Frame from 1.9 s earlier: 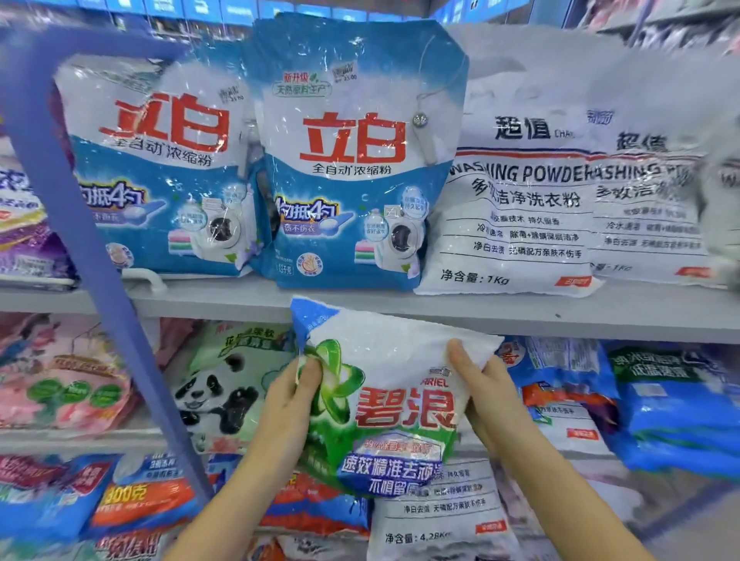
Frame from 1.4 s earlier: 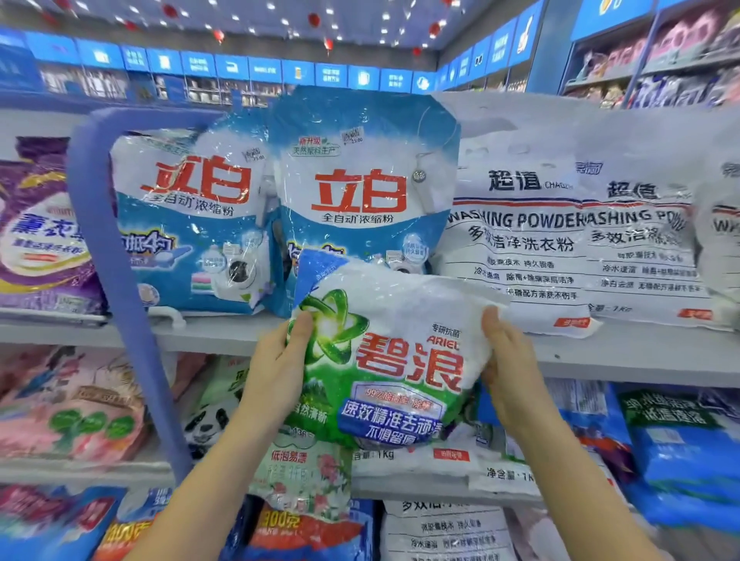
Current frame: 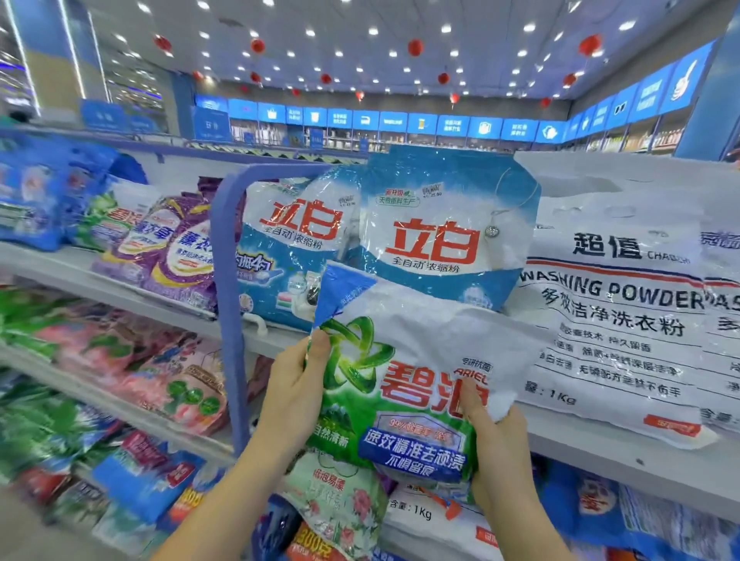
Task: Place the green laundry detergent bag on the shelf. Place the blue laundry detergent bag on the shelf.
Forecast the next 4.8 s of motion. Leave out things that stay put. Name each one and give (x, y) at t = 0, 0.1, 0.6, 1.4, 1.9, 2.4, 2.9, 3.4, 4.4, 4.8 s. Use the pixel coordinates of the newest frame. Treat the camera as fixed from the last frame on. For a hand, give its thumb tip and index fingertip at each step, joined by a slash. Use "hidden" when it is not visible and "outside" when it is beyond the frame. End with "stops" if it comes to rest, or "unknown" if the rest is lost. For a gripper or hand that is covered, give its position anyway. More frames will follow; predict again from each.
green and white Ariel detergent bag: (410, 379) (381, 382) (102, 372) outside (82, 196) (115, 224) (101, 207) stops
left hand: (323, 323)/(317, 374) (285, 333)/(276, 380) outside/(36, 347) outside (40, 188)/(46, 185) (87, 214)/(102, 215) (14, 204)/(18, 176) (5, 283)/outside (153, 516)/(141, 559) (306, 475)/(325, 498)
right hand: (460, 391)/(448, 382) (419, 380)/(422, 375) (161, 343)/(161, 352) (23, 208)/(42, 213) (87, 209)/(95, 197) (123, 226)/(138, 219) (45, 207)/(46, 184) outside unknown

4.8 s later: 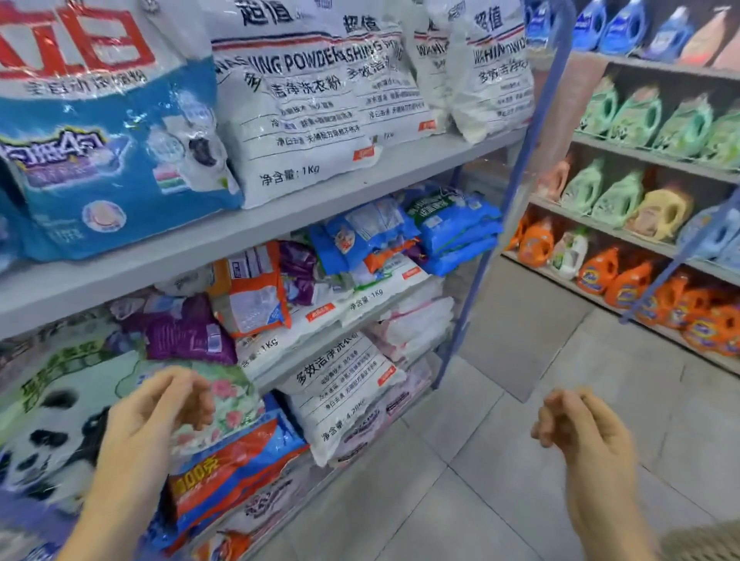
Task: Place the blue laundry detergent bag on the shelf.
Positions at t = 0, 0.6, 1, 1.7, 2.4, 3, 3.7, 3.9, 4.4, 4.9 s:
blue Diao detergent bag: (364, 235) (364, 235) (368, 240) (375, 243) (289, 247) (102, 333) hidden hidden hidden hidden
left hand: (190, 373)/(216, 384) (252, 323)/(285, 329) (255, 315)/(273, 333) (387, 311)/(344, 302) (296, 257)/(284, 292) outside/(68, 374) unknown
right hand: (564, 385)/(539, 405) (381, 253)/(376, 246) (355, 266)/(354, 254) (418, 175)/(419, 211) (385, 128)/(361, 140) (180, 258)/(154, 237) unknown

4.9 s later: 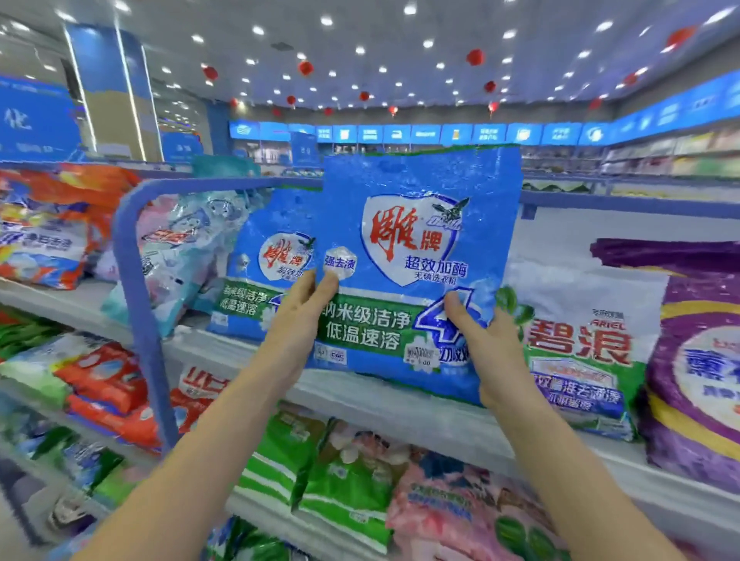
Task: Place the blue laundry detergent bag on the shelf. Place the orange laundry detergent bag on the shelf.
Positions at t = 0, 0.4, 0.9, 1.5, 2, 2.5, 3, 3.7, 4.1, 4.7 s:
blue Diao detergent bag: (410, 272) (377, 283) (383, 275) (387, 290) stops
left hand: (343, 261)/(322, 264) (319, 278)/(323, 267) (324, 274)/(339, 271) (294, 288)/(296, 273) (531, 538)/outside unknown
right hand: (443, 293)/(437, 310) (395, 290)/(424, 285) (414, 285)/(458, 268) (491, 357)/(489, 363) unknown

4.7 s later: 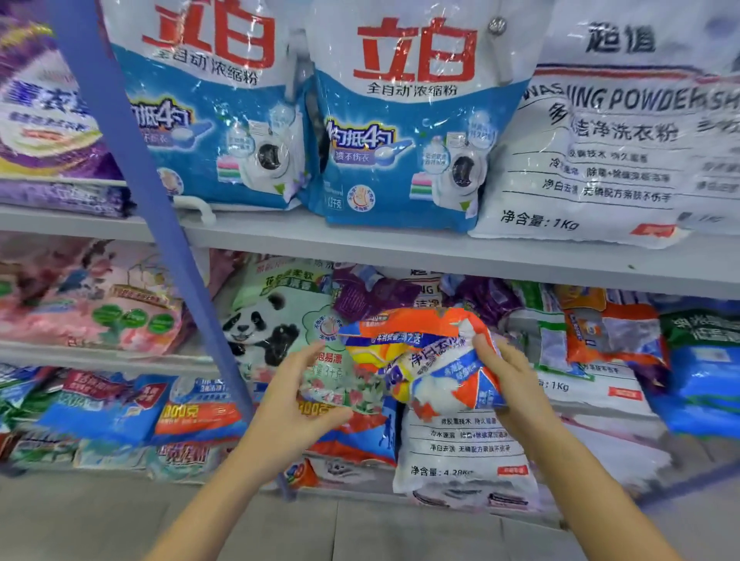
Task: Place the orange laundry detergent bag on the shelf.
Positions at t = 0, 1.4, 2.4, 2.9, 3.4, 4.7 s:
orange Tide detergent bag: (425, 359) (283, 269) (64, 284) outside hidden outside
left hand: (356, 409)/(335, 341) (169, 267)/(77, 170) outside outside unknown
right hand: (462, 336)/(454, 344) (363, 148)/(355, 167) (94, 103)/(146, 177) outside outside outside

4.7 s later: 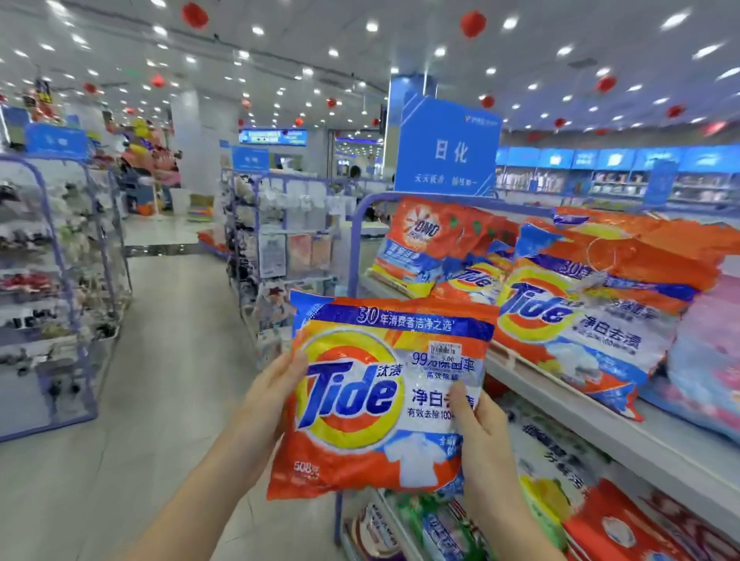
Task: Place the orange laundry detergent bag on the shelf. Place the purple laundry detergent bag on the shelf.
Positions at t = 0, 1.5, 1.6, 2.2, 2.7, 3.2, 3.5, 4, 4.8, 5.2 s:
orange Tide detergent bag: (382, 396) (461, 280) (457, 281) (443, 271) hidden hidden hidden hidden hidden hidden
left hand: (318, 340)/(330, 352) (442, 281)/(445, 255) (439, 283)/(441, 262) (420, 343)/(432, 351) outside unknown
right hand: (451, 382)/(429, 379) (494, 304)/(501, 283) (492, 303)/(498, 282) (493, 515)/(474, 508) unknown

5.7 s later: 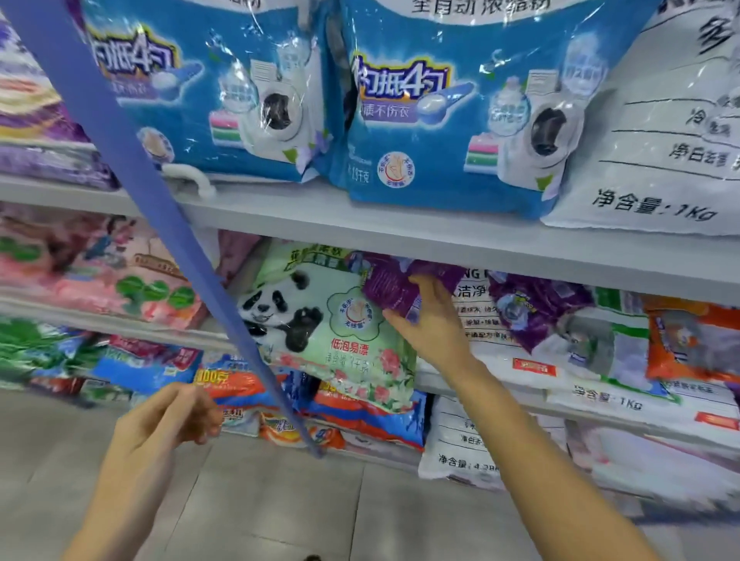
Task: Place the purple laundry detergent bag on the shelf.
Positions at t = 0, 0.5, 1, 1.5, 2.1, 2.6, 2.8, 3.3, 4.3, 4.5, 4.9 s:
purple lavender detergent bag: (405, 283) (408, 291) (392, 391) (379, 391) (396, 274) (376, 125) (383, 57) (395, 93) (28, 146) outside outside
left hand: (188, 402)/(218, 403) (227, 392)/(239, 418) (341, 398)/(290, 298) (368, 374)/(320, 262) (340, 326)/(338, 319) (199, 303)/(341, 273) (317, 338)/(437, 285) (470, 359)/(419, 269) outside outside outside
right hand: (386, 311)/(410, 282) (416, 284)/(416, 275) (426, 369)/(414, 384) (439, 311)/(417, 318) (501, 73)/(466, 82) outside outside outside outside outside outside

